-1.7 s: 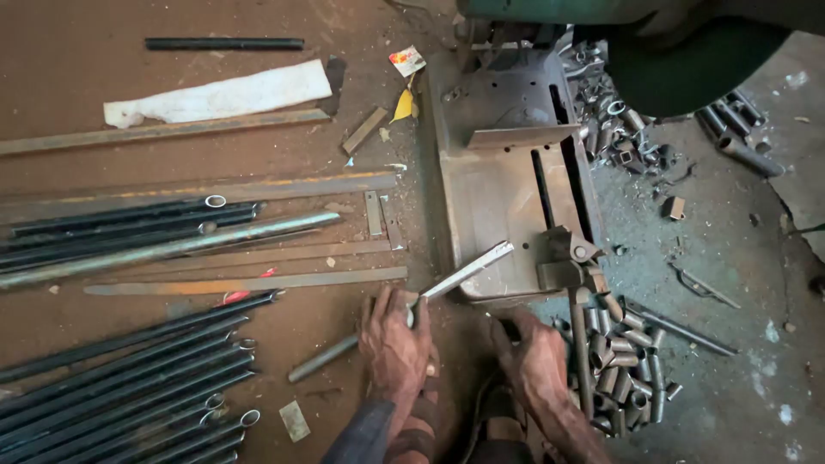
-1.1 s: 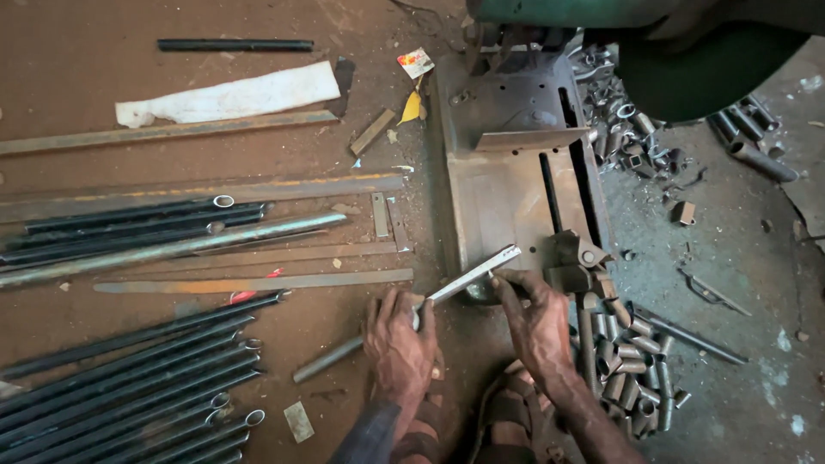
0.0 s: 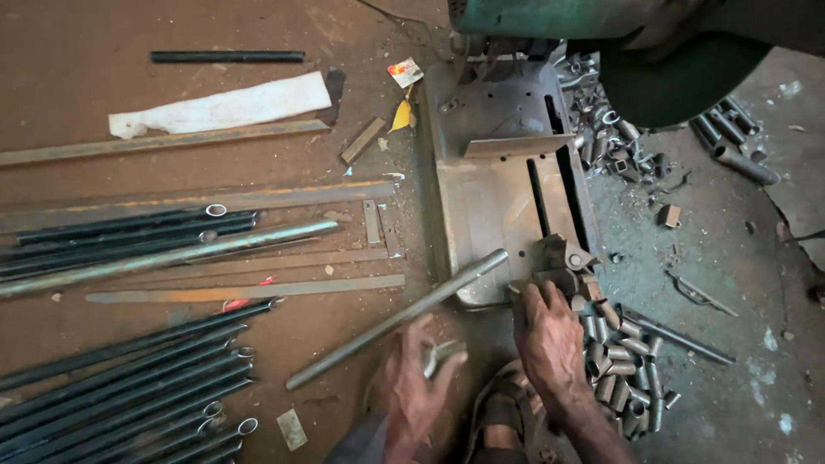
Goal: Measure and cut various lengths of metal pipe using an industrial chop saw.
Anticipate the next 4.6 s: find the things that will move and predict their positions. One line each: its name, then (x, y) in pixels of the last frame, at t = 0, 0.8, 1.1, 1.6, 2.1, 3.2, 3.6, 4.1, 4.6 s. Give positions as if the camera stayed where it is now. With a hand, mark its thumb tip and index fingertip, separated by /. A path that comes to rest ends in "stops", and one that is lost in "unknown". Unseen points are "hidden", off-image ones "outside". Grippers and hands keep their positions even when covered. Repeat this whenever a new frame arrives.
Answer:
grey steel pipe: (398, 320) (409, 237) (440, 203) (458, 166) (455, 175) (450, 170) stops
green tape measure: (436, 358) (452, 346) stops
chop saw head with green motor: (624, 26) (624, 26) (624, 26) (622, 51) (596, 113) (589, 113) (583, 112) (583, 124) (580, 131)
left hand: (456, 351)/(427, 320) (404, 254)/(412, 223) (441, 211)/(431, 195) (466, 178)/(453, 155) (453, 178)/(448, 167) (452, 177)/(451, 167) (470, 170)/(457, 158) (469, 173)/(452, 138) (471, 171)/(449, 120)
right hand: (523, 308)/(523, 288) outside outside (677, 134)/(708, 142) (629, 267)/(637, 239) (607, 250)/(615, 236) (595, 247)/(603, 241) (591, 262)/(599, 248) (583, 263)/(601, 247)

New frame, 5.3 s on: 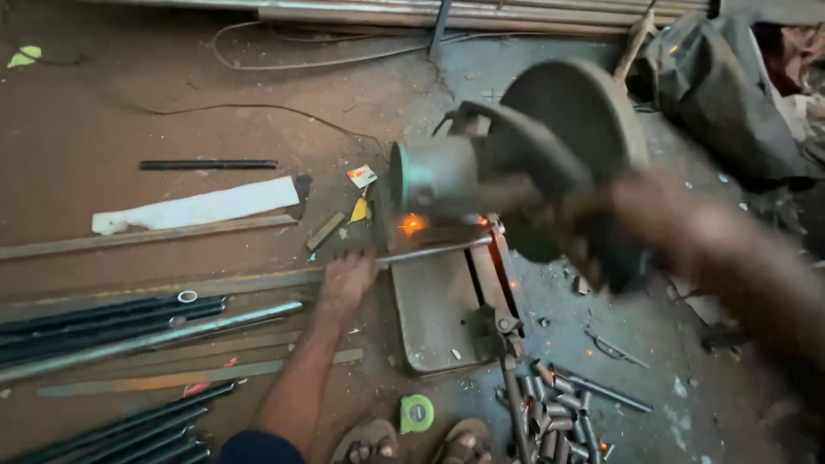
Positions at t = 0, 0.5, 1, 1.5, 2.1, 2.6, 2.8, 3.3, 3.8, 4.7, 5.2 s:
grey steel pipe: (397, 256) (437, 304) (431, 313) (428, 319) (429, 311) stops
chop saw head with green motor: (522, 170) (512, 172) (489, 225) (480, 229) (484, 225) (488, 221) (486, 224) (484, 224) (481, 224) (483, 226) (501, 205)
left hand: (375, 266)/(367, 252) (424, 334)/(423, 311) (425, 343)/(428, 336) (428, 337)/(426, 336) (426, 333)/(424, 306) (432, 323)/(424, 301) (432, 327)/(425, 303) (436, 320)/(425, 298) (429, 323)/(425, 298) (428, 323)/(423, 294) (430, 321)/(422, 304)
right hand: (556, 216)/(546, 225) (548, 177)/(532, 198) (513, 322)/(508, 308) (511, 321)/(514, 305) (505, 323)/(506, 306) (504, 320)/(505, 309) (495, 318)/(501, 312) (492, 328)/(499, 315) (492, 335)/(500, 325) (488, 341)/(498, 321) (512, 299)/(518, 254)

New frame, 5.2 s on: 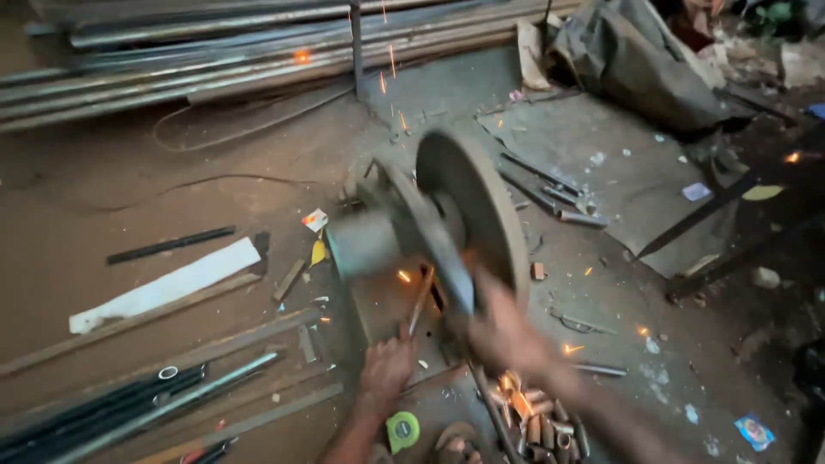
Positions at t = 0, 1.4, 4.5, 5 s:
grey steel pipe: (407, 333) (430, 335) (573, 399) (583, 389)
chop saw head with green motor: (425, 232) (449, 163) (487, 185) (487, 185)
left hand: (413, 343)/(403, 327) (420, 343)/(428, 364) outside outside/(337, 453)
right hand: (453, 317)/(455, 272) (485, 109)/(518, 53) (561, 374)/(556, 376) (574, 372)/(564, 387)

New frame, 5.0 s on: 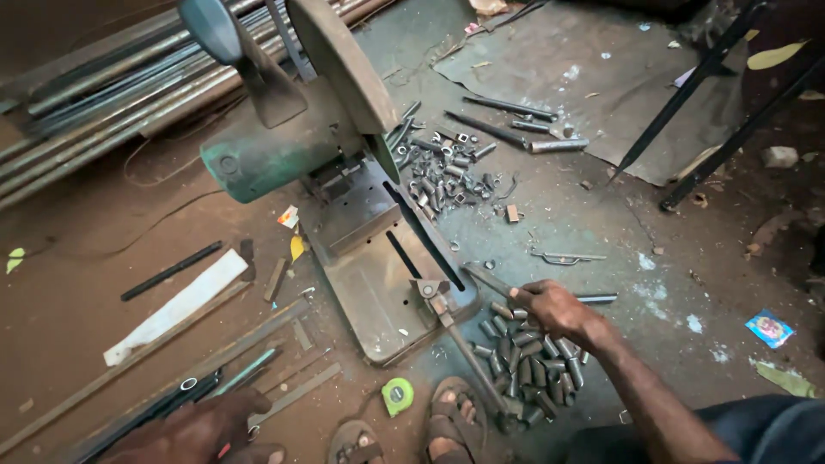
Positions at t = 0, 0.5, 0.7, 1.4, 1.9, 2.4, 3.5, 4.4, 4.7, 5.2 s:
grey steel pipe: (528, 305) (523, 292) (506, 294) (494, 235) (496, 228) (501, 222) (526, 203) (517, 205) (512, 203) (489, 241)
chop saw head with green motor: (316, 129) (316, 129) (316, 129) (319, 112) (335, 113) (336, 123) (342, 128) (332, 130) (333, 133) (339, 136)
left hand: (267, 449)/(254, 402) (238, 455)/(251, 419) (230, 452)/(251, 419) (284, 61)/(258, 24) (279, 62)/(265, 62) (267, 74)/(248, 68) (275, 54)/(259, 28) (289, 64)/(265, 28) (289, 71)/(279, 0) (288, 74)/(280, 1)
right hand: (513, 291)/(514, 309) (512, 286)/(508, 303) (495, 285)/(498, 288) (475, 220)/(475, 222) (467, 204)/(458, 216) (467, 216)/(459, 202) (480, 196)/(464, 186) (472, 199)/(460, 185) (472, 199)/(460, 191) (461, 205)/(457, 215)

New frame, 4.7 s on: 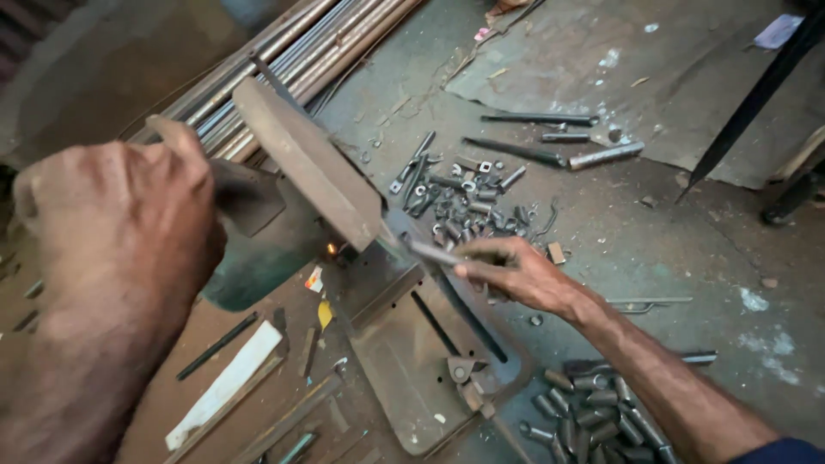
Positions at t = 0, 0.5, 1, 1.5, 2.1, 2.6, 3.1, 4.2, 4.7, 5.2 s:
grey steel pipe: (505, 276) (484, 324) (483, 317) (481, 304) (475, 368) (329, 450) outside outside outside outside
chop saw head with green motor: (294, 213) (306, 212) (298, 199) (308, 198) (313, 176) (330, 193) stops
left hand: (174, 201)/(146, 124) (179, 201)/(151, 123) (188, 191)/(151, 121) (186, 204)/(152, 147) (209, 195)/(143, 140) outside/(310, 439) outside/(351, 459) outside outside outside
right hand: (455, 274)/(446, 259) (448, 278)/(447, 286) (450, 291)/(455, 286) (446, 284)/(452, 278) (463, 301)/(440, 322) (336, 411)/(334, 404) outside outside (348, 391)/(361, 387) (366, 398)/(378, 389)

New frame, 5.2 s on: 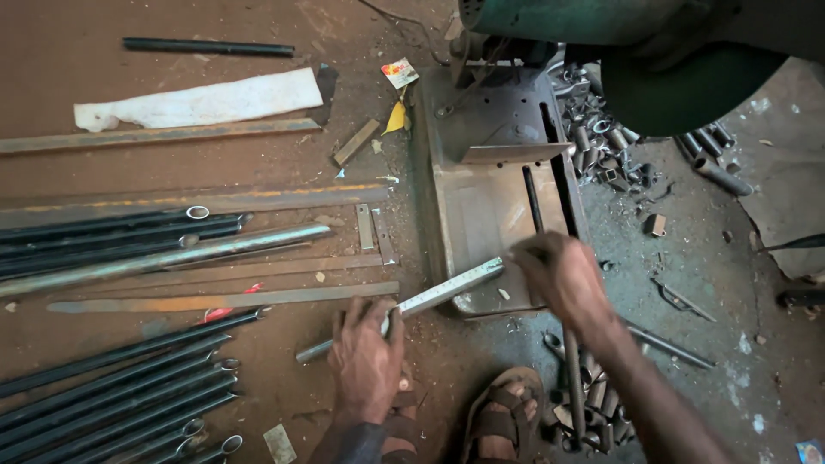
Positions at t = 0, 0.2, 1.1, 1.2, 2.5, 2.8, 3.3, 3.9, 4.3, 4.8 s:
small white chalk piece: (504, 294) (504, 293) (479, 290) (480, 288) (475, 292) (475, 296) (475, 291) (473, 289) hidden hidden
right hand: (511, 267)/(514, 264) (505, 297)/(507, 292) (481, 302)/(486, 290) (482, 302)/(485, 289) (480, 305)/(481, 295) (483, 305)/(484, 301) (478, 303)/(481, 293) (477, 301)/(479, 291) (477, 297)/(475, 295) (509, 324)/(509, 311)

